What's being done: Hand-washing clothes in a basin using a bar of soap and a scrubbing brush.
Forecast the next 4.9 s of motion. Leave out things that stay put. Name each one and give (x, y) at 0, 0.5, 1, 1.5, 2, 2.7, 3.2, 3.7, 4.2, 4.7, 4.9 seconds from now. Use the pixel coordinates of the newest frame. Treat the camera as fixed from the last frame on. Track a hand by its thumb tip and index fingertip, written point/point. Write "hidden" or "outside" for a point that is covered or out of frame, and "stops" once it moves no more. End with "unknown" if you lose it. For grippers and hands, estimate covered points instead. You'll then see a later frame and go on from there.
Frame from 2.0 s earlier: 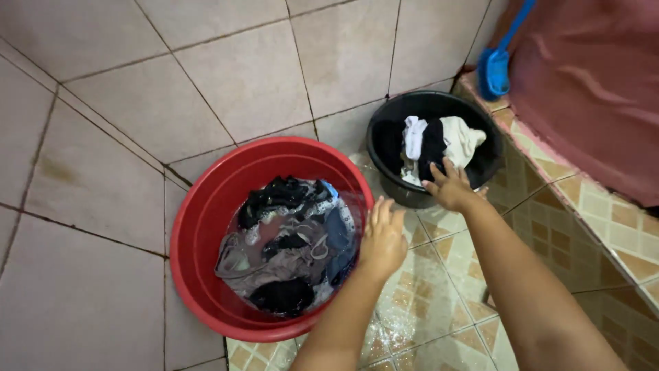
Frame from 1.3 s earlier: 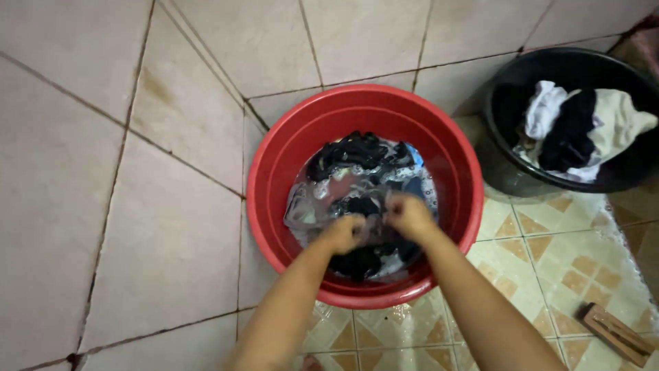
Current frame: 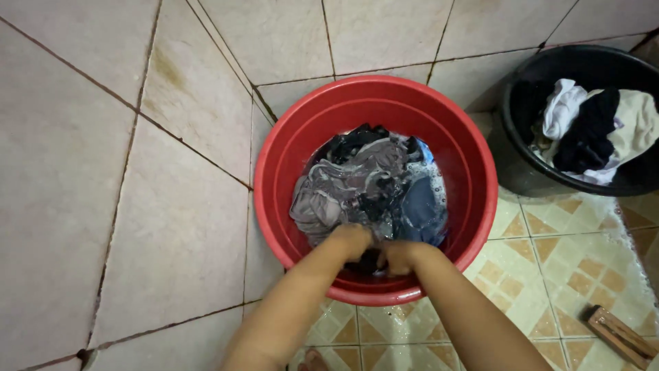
black underwear: (368, 260) (383, 211) (376, 201) (376, 223) (372, 230) (387, 206) (376, 200) (368, 211) (369, 222) (383, 197) (439, 197)
left hand: (352, 258)/(358, 249) (356, 175)/(340, 169) (306, 194)/(307, 190) (361, 265)/(361, 244) (378, 253)/(360, 247) (372, 166)/(375, 171) (318, 168)/(322, 181) (363, 198)/(359, 184) (357, 192)/(351, 175) (367, 170)/(359, 175) (382, 175)/(368, 178)
right hand: (390, 274)/(372, 258) (429, 185)/(429, 179) (452, 184)/(439, 175) (425, 212)/(427, 176) (400, 258)/(393, 249) (412, 183)/(381, 196) (434, 181)/(438, 182) (366, 196)/(370, 180) (364, 197)/(377, 181) (414, 172)/(409, 172) (510, 158)/(498, 148)

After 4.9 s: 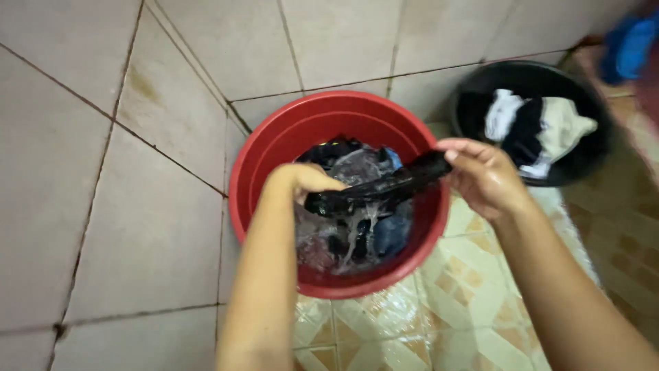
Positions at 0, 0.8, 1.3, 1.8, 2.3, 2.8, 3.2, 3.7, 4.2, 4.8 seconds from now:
black underwear: (379, 190) (641, 324) (507, 284) (489, 284) (488, 290) (479, 293) (479, 291) (482, 294) (495, 288) (495, 290)
wooden scrubbing brush: (588, 329) (588, 329) (588, 329) (529, 303) (530, 255) (524, 261) (537, 256) (558, 270) (533, 237) (520, 231)
left hand: (347, 183)/(335, 187) (561, 200)/(548, 213) (448, 337)/(446, 329) (440, 341)/(429, 331) (428, 343)/(419, 339) (431, 342)/(420, 340) (429, 342)/(419, 339) (431, 341)/(422, 337) stops
right hand: (452, 154)/(440, 146) outside outside/(551, 366) (514, 323)/(505, 306) (521, 255)/(517, 250) (516, 266)/(513, 253) (533, 260)/(529, 247) (573, 273)/(554, 263) (531, 239)/(521, 231) (513, 234)/(512, 227)

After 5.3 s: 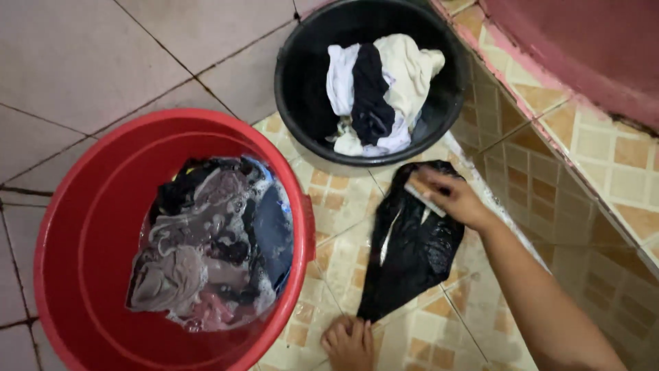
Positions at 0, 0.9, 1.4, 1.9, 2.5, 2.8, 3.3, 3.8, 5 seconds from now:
black underwear: (412, 242) (415, 270) (419, 266) (414, 263) (405, 263) (418, 255) (405, 269) (408, 274) (418, 267)
wooden scrubbing brush: (425, 193) (468, 326) (441, 187) (415, 199) (474, 230) (500, 277) (506, 270) (466, 196) (392, 313)
left hand: (368, 322)/(357, 319) (375, 341)/(371, 325) (410, 336)/(413, 325) (426, 351)/(416, 319) (420, 352)/(410, 317) (404, 263)/(397, 244) (381, 320)/(372, 322) (370, 341)/(359, 342) (367, 335)/(355, 346)
right hand: (428, 196)/(428, 172) (465, 339)/(452, 303) (435, 202)/(424, 190) (416, 207)/(404, 195) (455, 234)/(462, 217) (484, 287)/(489, 266) (489, 279)/(499, 260) (449, 209)/(443, 192) (409, 300)/(393, 285)

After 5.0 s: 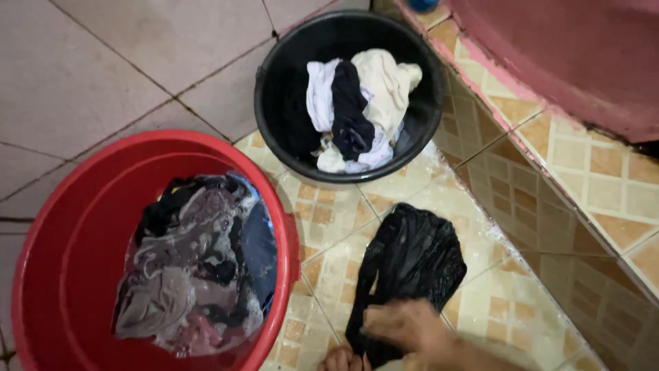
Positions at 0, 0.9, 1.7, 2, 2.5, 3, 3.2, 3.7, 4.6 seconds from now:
black underwear: (410, 273) (406, 272) (397, 277) (399, 273) (448, 260) (405, 254) (398, 264) (388, 264) (389, 268)
wooden scrubbing brush: (383, 322) (360, 321) (446, 228) (474, 290) (480, 288) (479, 289) (466, 283) (392, 213) (396, 200)
left hand: (361, 345)/(349, 356) (362, 354)/(351, 363) (362, 352)/(350, 358) (361, 343)/(353, 339) (455, 252)/(444, 266) (355, 332)/(348, 349) (373, 358)/(362, 333) (376, 343)/(364, 345) (376, 344)/(367, 344)
right hand: (400, 307)/(384, 292) (384, 265)/(366, 250) (441, 241)/(437, 221) (457, 297)/(467, 276) (462, 293)/(473, 275) (462, 296)/(473, 277) (457, 295)/(465, 272) (389, 227)/(404, 218) (392, 218)/(391, 209)

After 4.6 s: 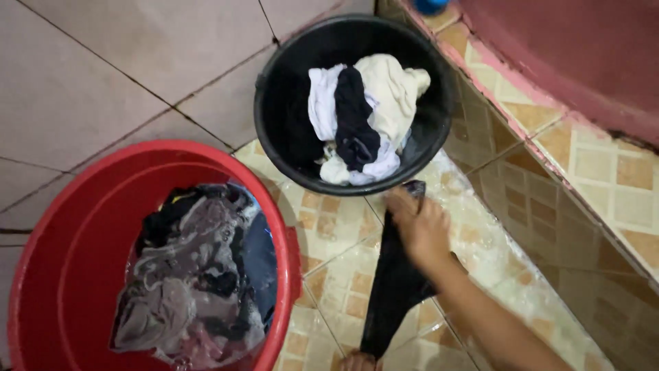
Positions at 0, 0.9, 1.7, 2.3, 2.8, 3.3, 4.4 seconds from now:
black underwear: (396, 273) (395, 272) (408, 255) (420, 240) (409, 265) (407, 258) (402, 257)
wooden scrubbing brush: (402, 204) (417, 223) (448, 224) (484, 286) (479, 286) (381, 289) (455, 208)
right hand: (399, 223)/(397, 214) (399, 264)/(390, 252) (440, 249)/(432, 235) (466, 293)/(475, 272) (463, 295)/(472, 274) (389, 288)/(372, 286) (445, 229)/(440, 212)

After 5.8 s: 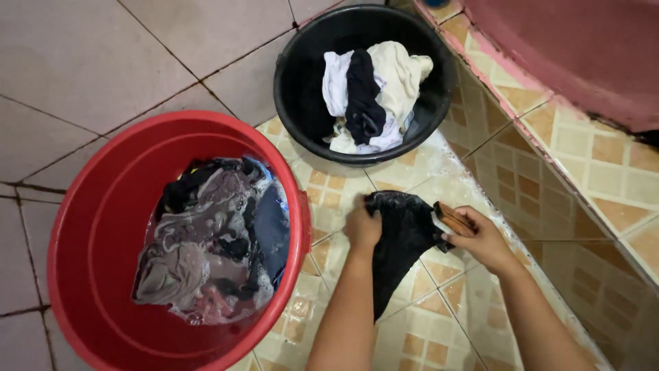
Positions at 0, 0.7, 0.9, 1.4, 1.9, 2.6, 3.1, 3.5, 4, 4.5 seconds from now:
black underwear: (398, 237) (414, 258) (409, 254) (425, 260) outside outside (441, 276) (412, 271) (404, 272) (409, 265)
wooden scrubbing brush: (453, 221) (458, 302) (443, 263) (500, 267) (458, 319) outside outside (512, 317) (383, 283) (366, 272)
left hand: (377, 209)/(362, 200) (358, 301)/(361, 292) (364, 286)/(364, 268) (387, 276)/(388, 272) outside (292, 350)/(296, 326) (314, 216)/(316, 206) (342, 315)/(343, 303) (398, 328)/(399, 321) (401, 326)/(397, 324)
right hand: (448, 234)/(451, 215) (465, 314)/(466, 284) (450, 275)/(456, 255) (477, 281)/(499, 258) (443, 345)/(434, 291) outside outside (492, 318)/(518, 303) (392, 295)/(370, 295) (363, 265)/(360, 253)

